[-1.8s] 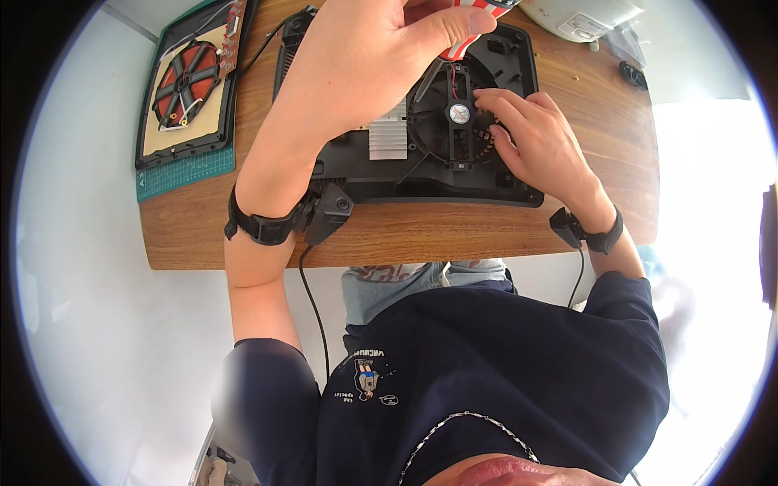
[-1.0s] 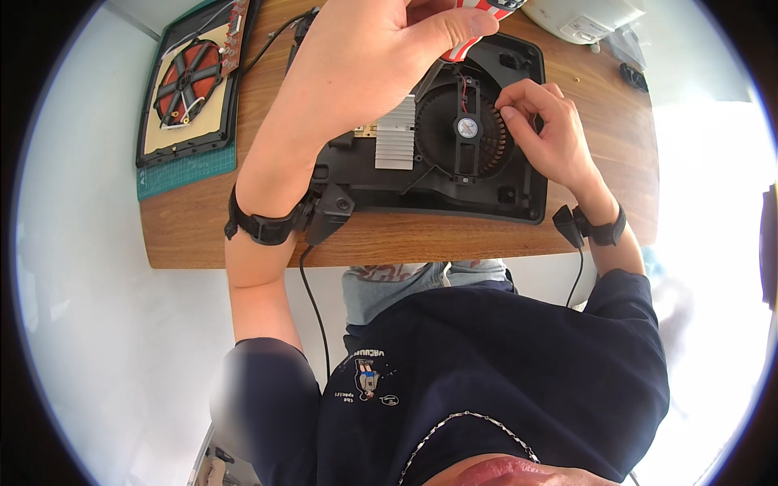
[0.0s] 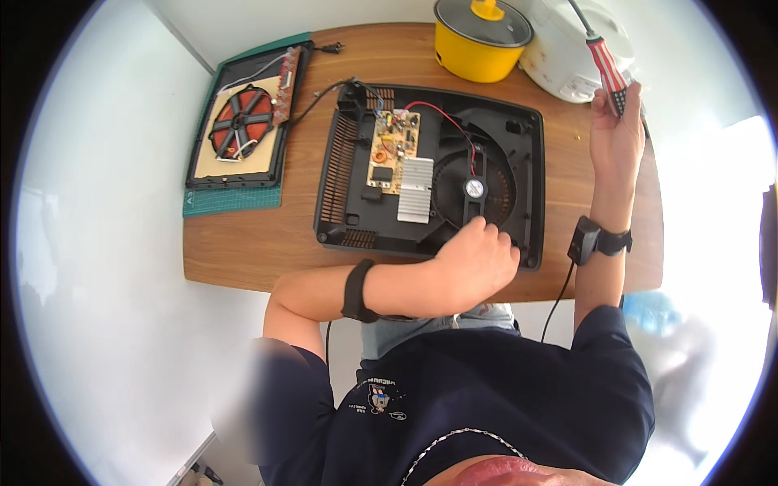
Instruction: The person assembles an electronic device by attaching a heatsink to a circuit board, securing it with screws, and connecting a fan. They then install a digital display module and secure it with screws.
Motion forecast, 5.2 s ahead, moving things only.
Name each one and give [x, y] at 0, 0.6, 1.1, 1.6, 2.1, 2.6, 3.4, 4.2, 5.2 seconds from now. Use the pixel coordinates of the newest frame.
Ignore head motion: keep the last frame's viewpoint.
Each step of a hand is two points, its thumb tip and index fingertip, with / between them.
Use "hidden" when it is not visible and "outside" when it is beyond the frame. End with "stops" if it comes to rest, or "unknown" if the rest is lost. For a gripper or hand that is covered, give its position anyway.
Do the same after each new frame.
red and white screwdriver: [599, 51] [597, 35] [605, 42] [591, 44] [597, 41] [642, 66] hidden [623, 116] [608, 108]
long red display circuit board: [286, 85] [286, 85] [286, 85] [296, 69] [291, 5] [541, 148] [539, 174] [544, 161] [535, 159]
left hand: [488, 270]/[492, 258] [500, 255]/[503, 248] [313, 51]/[293, 55] [306, 72]/[289, 73] outside/[299, 3] [543, 144]/[510, 114] [515, 160]/[515, 136] [519, 218]/[544, 180] [515, 224]/[541, 197]
right hand: [638, 88]/[613, 79] [630, 75]/[596, 61] [638, 76]/[606, 61] [626, 73]/[598, 64] [632, 76]/[591, 51] [667, 84]/[631, 58] [677, 83]/[655, 67] [651, 75]/[629, 65] [630, 68]/[606, 60]

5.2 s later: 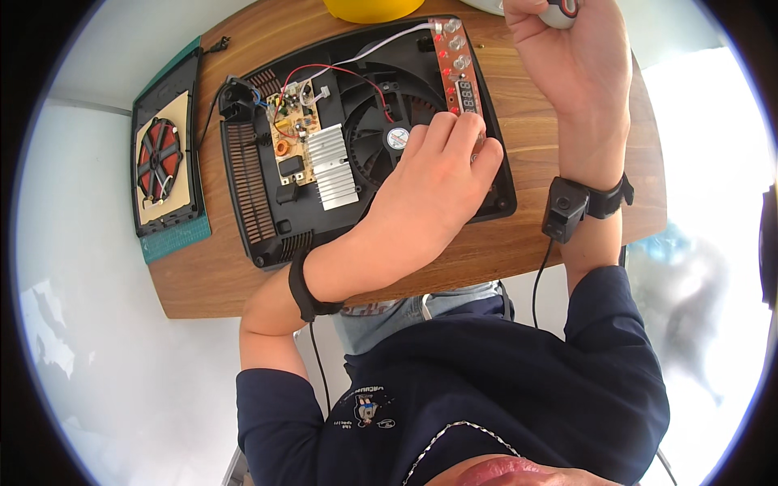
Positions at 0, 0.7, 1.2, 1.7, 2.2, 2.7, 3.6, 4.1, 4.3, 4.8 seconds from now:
red and white screwdriver: [558, 10] [551, 5] [544, 8] [540, 10] [536, 14] [534, 18] [529, 21] [524, 22] [524, 21] [517, 22]
left hand: [463, 188]/[487, 150] [469, 188]/[485, 145] [469, 188]/[484, 141] [475, 189]/[490, 136] [477, 193]/[492, 138] [477, 190]/[489, 132] [479, 200]/[497, 147] [481, 192]/[497, 133] stops

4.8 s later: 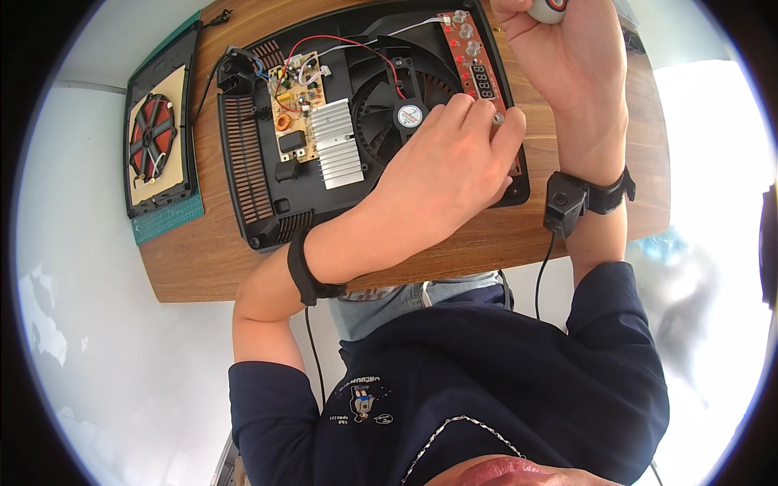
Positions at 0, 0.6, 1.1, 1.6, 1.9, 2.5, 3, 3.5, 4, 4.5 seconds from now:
red and white screwdriver: [547, 9] [548, 14] [540, 28] [534, 39] [518, 70] [522, 70] [522, 71] [562, 117] [542, 144] [540, 160]
left hand: [489, 177]/[512, 120] [484, 180]/[508, 126] [479, 181]/[502, 128] [478, 179]/[498, 118] [478, 180]/[493, 120] [474, 180]/[494, 130] [474, 180]/[498, 127] [447, 152]/[490, 101] [439, 134]/[481, 98] [448, 134]/[481, 101]

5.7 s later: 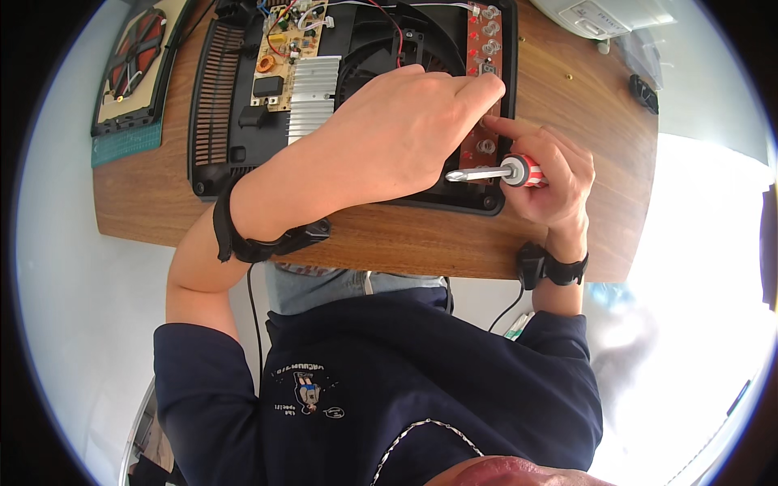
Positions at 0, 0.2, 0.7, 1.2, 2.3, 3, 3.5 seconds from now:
left hand: [441, 134]/[488, 100] [443, 135]/[491, 99] [444, 136]/[489, 98] [444, 130]/[490, 98] [435, 132]/[487, 96] [425, 124]/[485, 96] [422, 125]/[487, 96]

